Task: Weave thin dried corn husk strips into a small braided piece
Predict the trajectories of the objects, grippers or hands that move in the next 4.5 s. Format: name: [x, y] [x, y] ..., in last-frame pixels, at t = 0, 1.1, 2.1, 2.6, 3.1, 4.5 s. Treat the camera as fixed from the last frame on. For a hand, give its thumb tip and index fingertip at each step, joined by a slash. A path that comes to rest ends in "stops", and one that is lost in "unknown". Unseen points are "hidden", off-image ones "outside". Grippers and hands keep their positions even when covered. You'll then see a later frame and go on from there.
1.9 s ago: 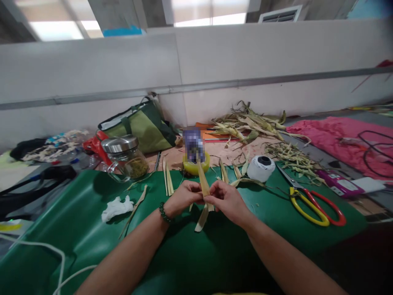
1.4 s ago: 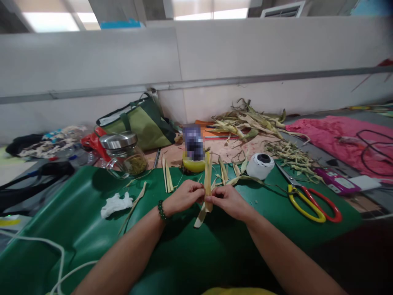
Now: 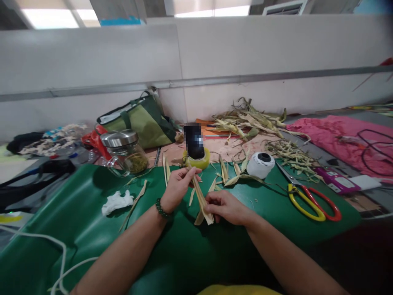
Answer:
pale corn husk strip bunch: [202, 199] [212, 177] [229, 198] [205, 176] [211, 176] [196, 187]
left hand: [201, 168]/[202, 174] [213, 191]/[207, 191] [201, 186]/[200, 187] [212, 187]/[204, 188] [216, 193]/[208, 196] [207, 181]/[200, 188]
right hand: [202, 209]/[209, 212] [206, 190]/[209, 193] [234, 205]/[235, 212] [220, 187]/[223, 192] [207, 189]/[214, 192] [205, 192]/[210, 191]

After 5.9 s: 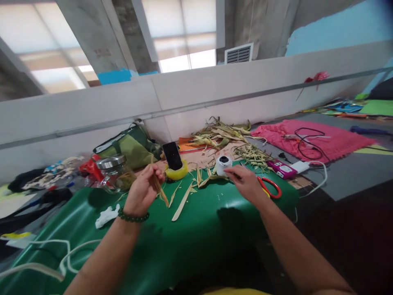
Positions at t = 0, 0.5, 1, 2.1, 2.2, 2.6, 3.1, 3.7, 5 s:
pale corn husk strip bunch: [159, 187] [183, 186] [186, 183] [207, 164] [203, 161] [182, 155] [169, 169] [158, 189] [167, 198]
thin white thread: hidden hidden [227, 144] [232, 142] [235, 140] [246, 134] [234, 144] [200, 171] [223, 165]
left hand: [160, 167]/[159, 172] [182, 162]/[181, 165] [188, 163]/[186, 165] [212, 145]/[209, 146] [209, 142]/[206, 144] [193, 139]/[189, 139] [182, 152]/[178, 154] [174, 166]/[169, 172] [184, 178]/[181, 183]
right hand: [225, 175]/[220, 174] [211, 172]/[210, 172] [224, 141]/[224, 144] [256, 134]/[254, 130] [260, 128]/[261, 124] [312, 107]/[326, 99] [285, 137]/[288, 138] [208, 174]/[212, 180] [227, 159]/[225, 162]

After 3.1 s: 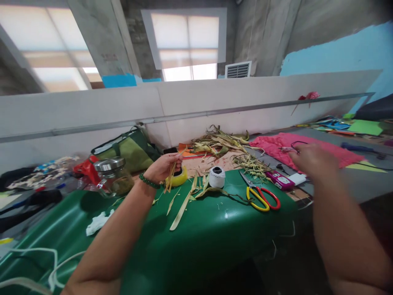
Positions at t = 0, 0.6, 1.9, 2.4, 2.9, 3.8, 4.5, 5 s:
pale corn husk strip bunch: [171, 175] [159, 194] [167, 204] [181, 189] [202, 208] [186, 196] [164, 205] [150, 189]
thin white thread: [236, 152] [202, 177] [225, 173] [194, 192] [204, 194] [198, 195] [208, 195] [199, 192]
left hand: [185, 158]/[180, 159] [177, 171]/[171, 177] [186, 184]/[182, 189] [195, 185]/[190, 195] [202, 209]/[201, 221] [200, 202]/[194, 212] [176, 209]/[180, 216] [166, 180]/[164, 190]
right hand: [284, 149]/[287, 150] [210, 181]/[214, 188] [229, 167]/[226, 169] [195, 194]/[193, 186] [201, 186]/[203, 190] [204, 201]/[206, 210] [222, 190]/[221, 192] [266, 162]/[268, 164]

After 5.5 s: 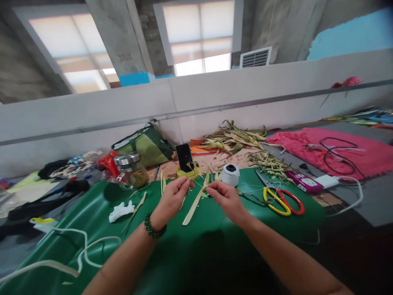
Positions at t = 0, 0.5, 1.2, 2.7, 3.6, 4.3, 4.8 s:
pale corn husk strip bunch: [186, 180] [169, 203] [183, 215] [211, 227] [210, 240] [196, 245] [195, 246]
thin white thread: [201, 186] hidden hidden [202, 198] [205, 209] [202, 205] [202, 206]
left hand: [192, 180]/[193, 190] [201, 201]/[195, 210] [203, 202]/[199, 212] [201, 200]/[200, 208] [207, 213]/[204, 212] [204, 205]/[200, 210] [205, 207]/[200, 212]
right hand: [205, 190]/[206, 195] [208, 196]/[209, 204] [204, 199]/[207, 207] [202, 198]/[207, 204] [207, 206]/[208, 210] [206, 205]/[203, 206] [205, 206]/[204, 209]

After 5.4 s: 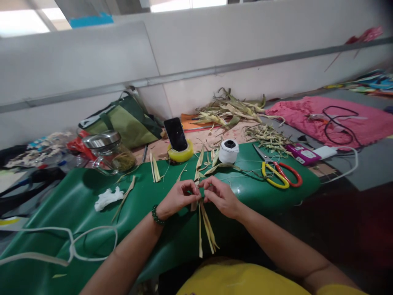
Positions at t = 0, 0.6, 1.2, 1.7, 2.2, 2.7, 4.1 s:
pale corn husk strip bunch: [204, 221] [191, 210] [197, 214] [199, 215] [171, 222] [194, 219] [194, 214]
thin white thread: [201, 194] [199, 188] [200, 189] [203, 190] [201, 196] [207, 190] [219, 201]
left hand: [205, 197]/[196, 195] [197, 192]/[198, 197] [197, 192]/[198, 196] [194, 189]/[186, 191] [201, 185]/[192, 189] [202, 187]/[195, 190] [202, 187]/[201, 195]
right hand: [203, 193]/[203, 192] [199, 191]/[197, 190] [199, 189]/[198, 192] [212, 189]/[210, 193] [206, 193]/[208, 199] [213, 193]/[214, 198] [236, 201]/[239, 209]

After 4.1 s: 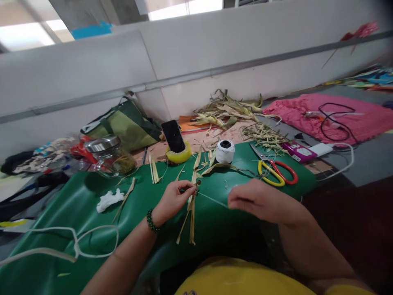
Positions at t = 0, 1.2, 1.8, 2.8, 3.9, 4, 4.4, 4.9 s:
pale corn husk strip bunch: [190, 213] [200, 218] [208, 218] [205, 216] [199, 226] [198, 224] [202, 225] [199, 221]
thin white thread: [213, 199] [200, 188] [201, 190] [203, 190] [200, 193] [202, 188] [201, 194] [206, 193]
left hand: [198, 187]/[197, 194] [202, 192]/[195, 186] [197, 190]/[201, 192] [186, 192]/[187, 199] [199, 197]/[200, 200] [201, 196]/[200, 200] [205, 195]/[199, 200] [204, 193]/[198, 198]
right hand: [229, 199]/[232, 206] [200, 188]/[201, 194] [202, 189]/[202, 194] [209, 188]/[211, 193] [201, 192]/[201, 196] [205, 186]/[203, 188] [203, 197]/[199, 193] [212, 197]/[204, 190]

